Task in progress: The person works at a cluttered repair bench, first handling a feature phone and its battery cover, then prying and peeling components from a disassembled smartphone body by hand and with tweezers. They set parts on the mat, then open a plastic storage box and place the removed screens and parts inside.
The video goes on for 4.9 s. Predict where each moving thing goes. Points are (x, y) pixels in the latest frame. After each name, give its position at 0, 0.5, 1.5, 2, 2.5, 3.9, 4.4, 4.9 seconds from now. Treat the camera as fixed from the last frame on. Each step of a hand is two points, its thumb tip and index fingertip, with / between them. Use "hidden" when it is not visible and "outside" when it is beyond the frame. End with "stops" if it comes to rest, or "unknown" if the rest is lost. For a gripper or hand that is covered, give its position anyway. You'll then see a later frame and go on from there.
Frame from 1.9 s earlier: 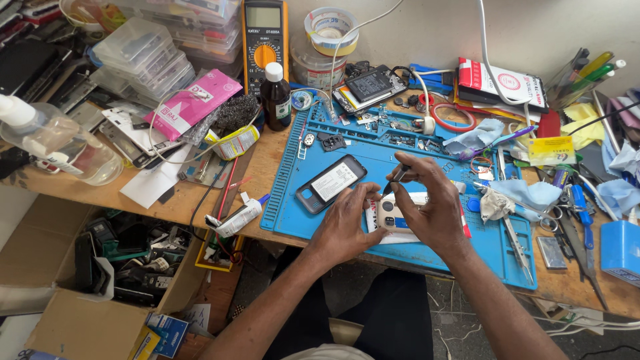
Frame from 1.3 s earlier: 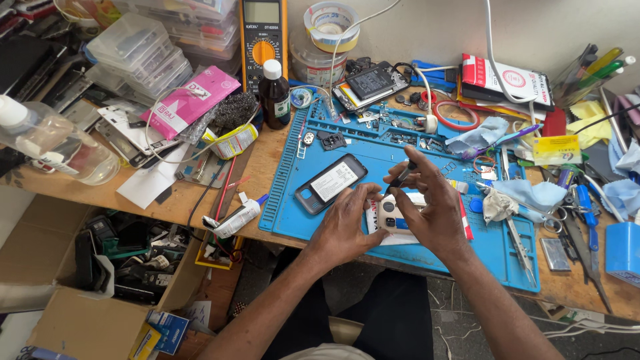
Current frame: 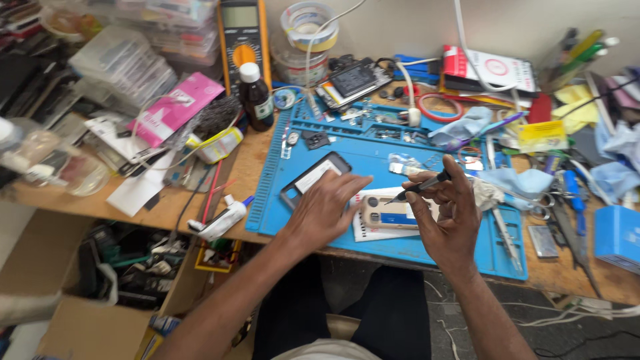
black precision screwdriver: (421, 186) (450, 206) (436, 189) (424, 170) (424, 173) (422, 175) stops
left hand: (358, 207)/(368, 178) (372, 233)/(376, 193) (371, 233)/(369, 197) (371, 229)/(368, 194) (373, 230)/(369, 196) (371, 234)/(367, 200) (370, 231)/(371, 199) (416, 190)/(420, 185)
right hand: (411, 196)/(447, 157) (437, 213)/(483, 188) (420, 196)/(448, 167) (416, 189)/(425, 146) (409, 183)/(425, 151) (408, 195)/(428, 146) (413, 188)/(422, 147) (415, 181)/(420, 148)

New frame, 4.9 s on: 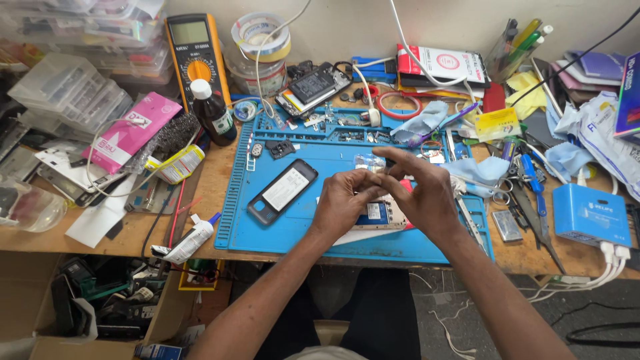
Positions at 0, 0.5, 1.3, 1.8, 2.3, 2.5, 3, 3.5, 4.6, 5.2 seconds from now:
black precision screwdriver: (383, 173) (388, 169) (383, 174) (383, 174) (382, 173) (379, 175) (386, 173) (389, 168) (427, 173) (411, 207)
left hand: (384, 188)/(387, 183) (383, 186)/(388, 173) (382, 187)/(385, 170) (383, 186)/(383, 166) (380, 189)/(379, 172) (388, 192)/(374, 172) (369, 201)/(373, 181) (363, 198)/(368, 193) (327, 177)/(331, 177) (362, 233)/(362, 198)
right hand: (381, 179)/(381, 146) (382, 174)/(383, 142) (381, 187)/(374, 143) (381, 185)/(380, 145) (379, 188)/(378, 142) (383, 187)/(374, 145) (383, 192)/(391, 144) (383, 183)/(395, 133) (413, 184)/(460, 145) (402, 218)/(426, 187)

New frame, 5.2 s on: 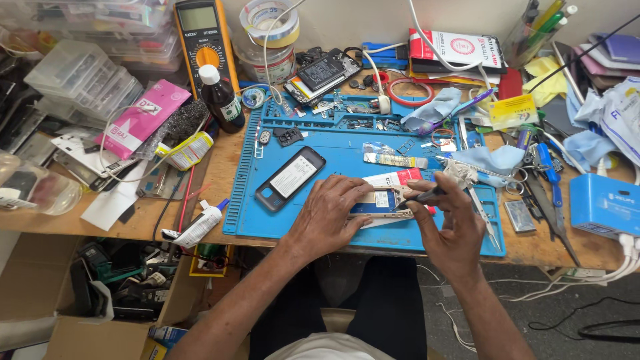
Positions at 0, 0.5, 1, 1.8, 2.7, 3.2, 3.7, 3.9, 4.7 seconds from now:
black precision screwdriver: (421, 196) (410, 200) (404, 190) (399, 194) (400, 188) (404, 187) (399, 192) (403, 188) (405, 189)
left hand: (371, 222)/(371, 186) (369, 221)/(370, 187) (368, 216)/(369, 187) (400, 215)/(402, 203) (394, 204)/(403, 190) (391, 199)/(404, 168) (402, 206)/(397, 170) (398, 203)/(404, 166) (405, 211)/(397, 178)
right hand: (411, 207)/(437, 175) (396, 210)/(417, 181) (396, 204)/(399, 162) (401, 200)/(402, 168) (395, 198)/(396, 164) (401, 195)/(406, 160) (390, 209)/(402, 171) (398, 200)/(407, 159) (400, 199)/(411, 158)

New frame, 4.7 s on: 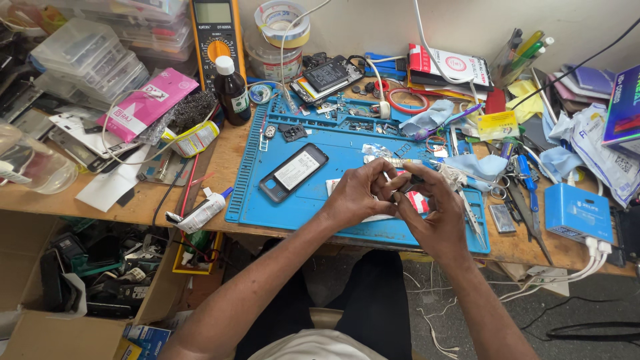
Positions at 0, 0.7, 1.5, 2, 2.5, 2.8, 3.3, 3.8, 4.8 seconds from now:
black precision screwdriver: (402, 189) (409, 183) (433, 172) (440, 178) (368, 193) (358, 191) (349, 182) (369, 177) (412, 168)
left hand: (398, 211)/(392, 180) (358, 203)/(370, 191) (333, 158)/(343, 160) (336, 175)/(343, 159) (333, 225)/(340, 185) (336, 224)/(341, 185) (337, 225)/(340, 184) (329, 205)/(342, 189) (360, 184)/(355, 183)
right hand: (396, 198)/(409, 160) (398, 201)/(425, 152) (415, 183)/(470, 148) (424, 184)/(483, 158) (363, 201)/(386, 166) (355, 198)/(371, 164) (346, 201)/(351, 159) (361, 191)/(385, 142) (400, 177)/(453, 144)

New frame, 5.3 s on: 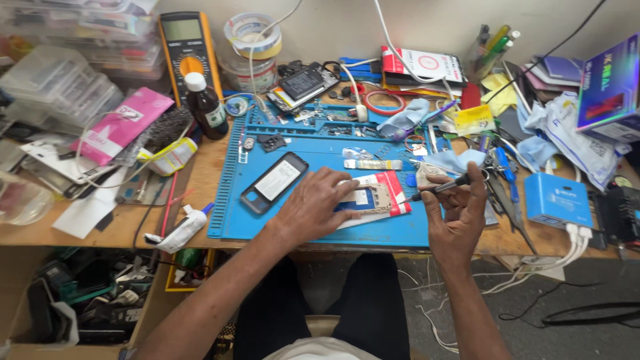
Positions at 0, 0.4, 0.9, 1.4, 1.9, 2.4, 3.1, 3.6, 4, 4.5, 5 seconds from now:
black precision screwdriver: (440, 188) (421, 195) (410, 192) (404, 187) (398, 191) (401, 186) (397, 190) (398, 188) (403, 190) stops
left hand: (355, 215)/(354, 182) (354, 220)/(356, 188) (354, 220)/(354, 188) (354, 204)/(360, 186) (392, 201)/(390, 196) (396, 204)/(392, 193) (397, 209)/(393, 189) (394, 203)/(394, 182) (400, 206)/(389, 188) (393, 209)/(385, 190) (392, 203)/(393, 177)
right hand: (424, 194)/(472, 162) (404, 207)/(434, 175) (397, 200)/(424, 172) (395, 200)/(408, 162) (388, 196)/(401, 171) (390, 188)/(403, 163) (390, 193)/(401, 166) (388, 195)/(403, 166) (389, 202)/(410, 167) (392, 196)/(412, 165) (394, 197)/(408, 161)

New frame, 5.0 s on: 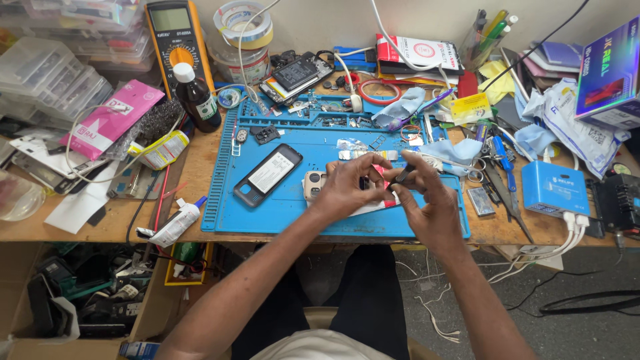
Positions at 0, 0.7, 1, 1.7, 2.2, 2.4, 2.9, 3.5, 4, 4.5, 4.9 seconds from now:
black precision screwdriver: (399, 177) (397, 175) (401, 177) (401, 176) (408, 176) (408, 176) (408, 178) (435, 176) (450, 180) (440, 181) (416, 169)
left hand: (389, 194)/(389, 167) (356, 200)/(365, 172) (369, 208)/(382, 185) (373, 207)/(379, 192) (375, 207)/(379, 192) (377, 207)/(379, 192) (377, 207)/(378, 194) (375, 201)/(381, 197) (376, 189)/(378, 182) (301, 162)/(309, 157) (359, 212)/(359, 176)
right hand: (390, 188)/(404, 151) (391, 190)/(404, 154) (395, 185)/(411, 150) (393, 192)/(415, 148) (397, 191)/(426, 147) (395, 191)/(424, 148) (397, 193)/(424, 152) (415, 192)/(459, 154) (431, 190)/(481, 165) (422, 191)/(471, 164) (401, 179)/(437, 147)

